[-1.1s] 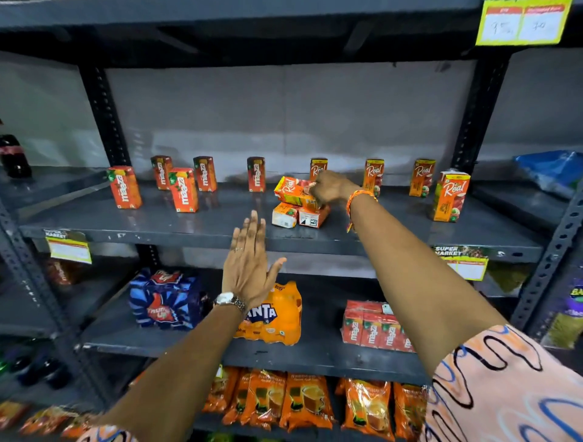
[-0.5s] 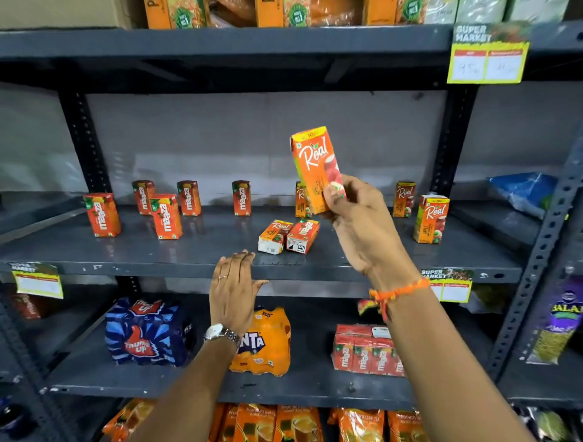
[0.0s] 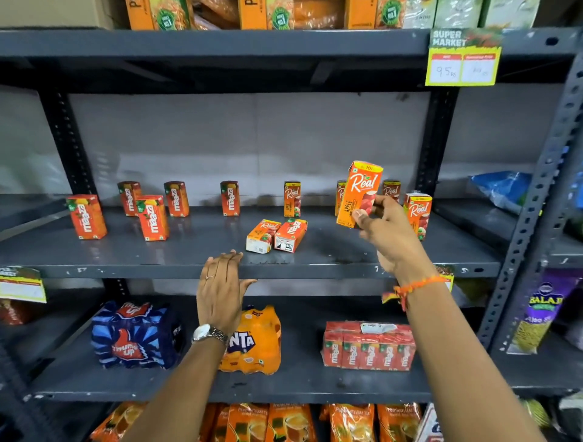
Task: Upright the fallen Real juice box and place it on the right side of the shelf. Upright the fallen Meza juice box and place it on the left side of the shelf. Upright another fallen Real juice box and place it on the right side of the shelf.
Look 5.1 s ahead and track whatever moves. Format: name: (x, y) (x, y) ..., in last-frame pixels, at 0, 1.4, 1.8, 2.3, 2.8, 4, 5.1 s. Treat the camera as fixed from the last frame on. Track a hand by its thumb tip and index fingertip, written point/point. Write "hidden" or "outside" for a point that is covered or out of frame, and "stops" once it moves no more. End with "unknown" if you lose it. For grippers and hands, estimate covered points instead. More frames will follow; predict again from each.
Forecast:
orange Real juice box: (359, 194) (368, 223) stops
red-orange Maaza juice box: (291, 235) (291, 234) (313, 200) (322, 193) (236, 215) (213, 223) (213, 223)
orange Real juice box: (263, 236) (263, 236) (263, 236) (263, 236) (263, 236) (264, 213) (298, 223)
left hand: (253, 277)/(235, 259) (253, 276)/(237, 258) (255, 288)/(240, 269) (258, 288)/(238, 262) (204, 274)/(196, 256) (220, 304)/(212, 273) (244, 286)/(236, 262)
right hand: (352, 212)/(359, 200) (303, 234)/(307, 232) (328, 225)/(328, 211) (311, 223)/(311, 209) (239, 232)/(247, 223) (268, 229)/(267, 224) (291, 238)/(301, 228)

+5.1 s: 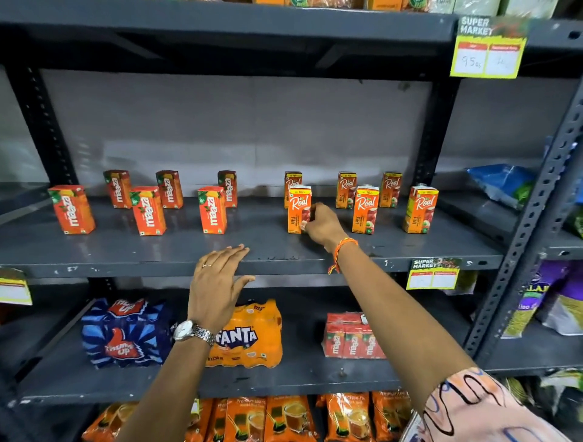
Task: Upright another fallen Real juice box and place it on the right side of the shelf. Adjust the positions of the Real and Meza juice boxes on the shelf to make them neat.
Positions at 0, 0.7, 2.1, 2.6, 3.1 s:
orange Real juice box: (365, 210) (350, 202) (392, 206) stops
red-orange Maaza juice box: (212, 210) (212, 210) (212, 210) (212, 210) (243, 207)
orange Real juice box: (299, 209) (291, 204) (334, 205) stops
orange Real juice box: (420, 210) (420, 210) (418, 200) (457, 207) (457, 207)
red-orange Maaza juice box: (148, 211) (148, 211) (148, 211) (148, 211) (175, 210)
left hand: (256, 275)/(244, 251) (297, 222)/(288, 214) (298, 256)/(279, 239) (300, 233)/(298, 217) (172, 233)/(170, 218)
right hand: (298, 224)/(307, 214) (355, 217)/(356, 204) (415, 221)/(441, 206) (376, 217)/(398, 188) (245, 224)/(249, 211)

